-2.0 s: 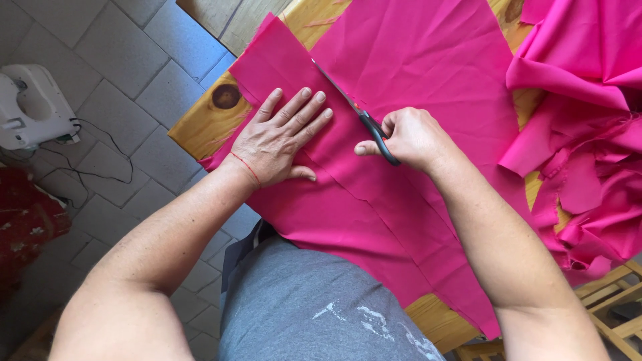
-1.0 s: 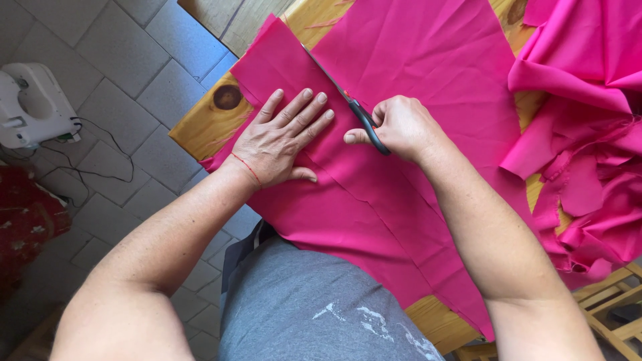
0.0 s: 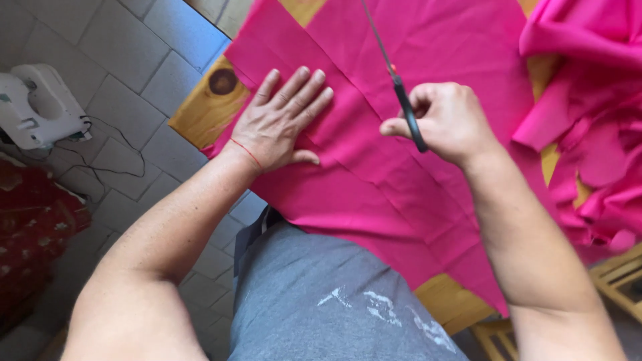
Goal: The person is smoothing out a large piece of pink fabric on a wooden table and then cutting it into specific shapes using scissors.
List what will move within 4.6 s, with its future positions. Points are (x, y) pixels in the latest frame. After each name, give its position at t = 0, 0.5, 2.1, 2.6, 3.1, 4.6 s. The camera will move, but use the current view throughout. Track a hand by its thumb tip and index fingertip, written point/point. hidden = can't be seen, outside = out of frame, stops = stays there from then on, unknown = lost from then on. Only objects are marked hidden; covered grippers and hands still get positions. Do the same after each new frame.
black-handled scissors: (395, 79) (436, 276) (484, 328) (471, 312) (465, 298) (457, 286)
right hand: (382, 130)/(406, 124) (425, 294)/(446, 280) (480, 356)/(497, 355) (468, 338)/(488, 338) (463, 325)/(486, 322) (456, 315)/(477, 310)

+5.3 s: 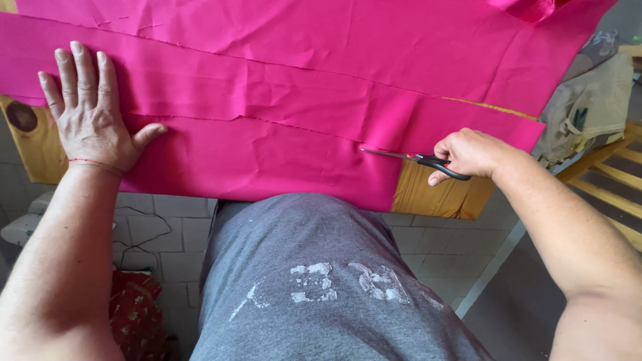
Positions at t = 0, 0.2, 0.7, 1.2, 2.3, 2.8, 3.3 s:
black-handled scissors: (416, 158) (408, 158) (399, 156) (387, 155) (459, 149) (553, 136) (541, 123)
large pink fabric piece: (256, 160) (256, 160) (256, 160) (234, 160) (261, 172) (248, 168) (246, 164)
long pink fabric strip: (276, 93) (276, 93) (276, 93) (274, 91) (304, 115) (291, 114) (291, 107)
left hand: (172, 129)/(101, 52) (158, 135)/(100, 53) (73, 116)/(53, 43) (11, 108)/(20, 44) (97, 141)/(42, 98) (96, 130)/(89, 111) (89, 134)/(66, 130)
right hand: (429, 187)/(454, 167) (421, 188)/(439, 171) (409, 185)/(430, 170) (400, 187)/(421, 170) (455, 174)/(462, 154) (513, 145)/(528, 147) (508, 139)/(522, 142)

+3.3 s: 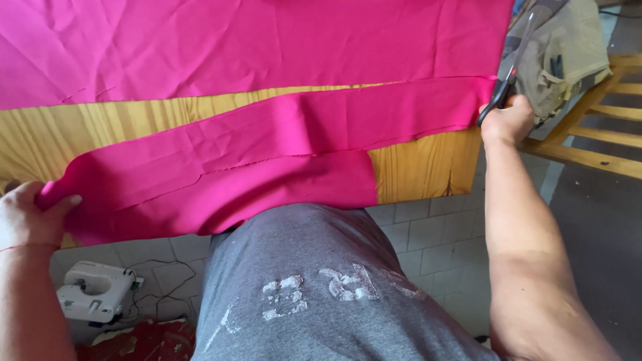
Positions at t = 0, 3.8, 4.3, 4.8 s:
large pink fabric piece: (241, 193) (262, 158) (271, 128) (185, 141)
long pink fabric strip: (271, 128) (268, 83) (280, 68) outside
left hand: (80, 198)/(59, 199) (14, 122)/outside outside outside

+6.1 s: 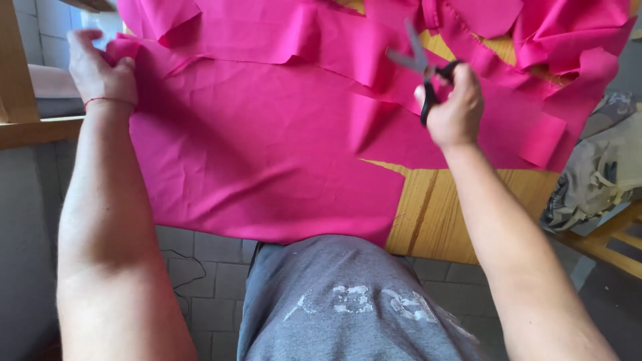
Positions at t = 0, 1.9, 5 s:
large pink fabric piece: (266, 155) (364, 129) hidden
left hand: (121, 62)/(100, 35) (245, 185)/(216, 153) (366, 132)/(351, 92)

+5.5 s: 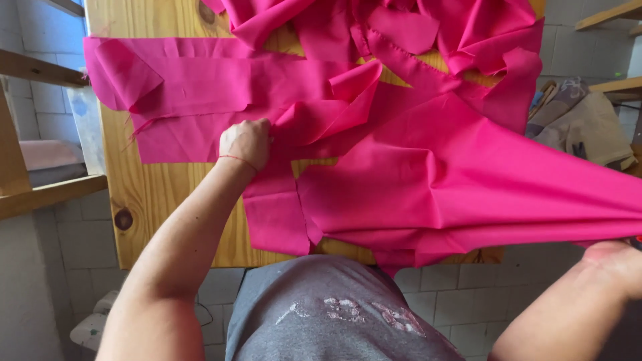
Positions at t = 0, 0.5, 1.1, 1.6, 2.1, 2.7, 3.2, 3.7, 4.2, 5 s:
black-handled scissors: hidden hidden (397, 182) (465, 184) (641, 105) (447, 214) (351, 162) (382, 194) (382, 195) (368, 102)
large pink fabric piece: hidden (450, 126) (438, 133) (404, 148) (408, 120) (377, 159) (395, 160) (402, 131) (398, 121) (391, 150)
left hand: (274, 142)/(263, 134) (235, 82)/(196, 46) (334, 205)/(331, 206) (246, 226)/(230, 223) (197, 142)/(191, 138) (283, 255)/(279, 237) (275, 72)/(253, 63) (265, 68)/(269, 66) (259, 37)/(262, 37) (324, 254)/(329, 224)

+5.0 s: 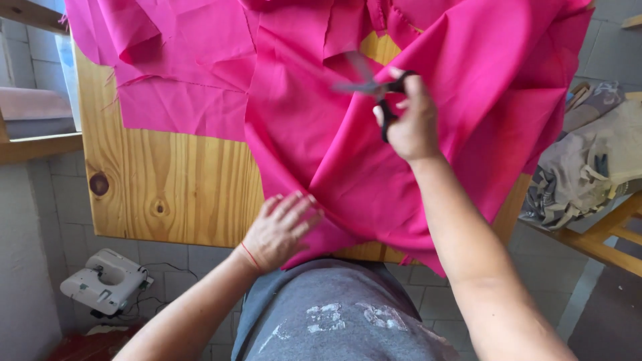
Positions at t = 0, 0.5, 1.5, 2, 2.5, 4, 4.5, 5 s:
black-handled scissors: (378, 89) (383, 138) (410, 102) (382, 134) (407, 177) (367, 183) (336, 213) (320, 218)
large pink fabric piece: (396, 145) (381, 176) (400, 181) (412, 170) (422, 147) (349, 128) (342, 151) (338, 148)
left hand: (311, 247)/(320, 217) (290, 265)/(290, 261) (332, 130)/(331, 132) (357, 66)/(365, 33) unknown
right hand: (372, 110)/(391, 73) (403, 131)/(409, 134) (428, 113)/(429, 109) (389, 136)/(398, 130) (390, 179)/(398, 163) (353, 194)/(384, 172) (323, 221)/(350, 189) (307, 226)/(338, 199)

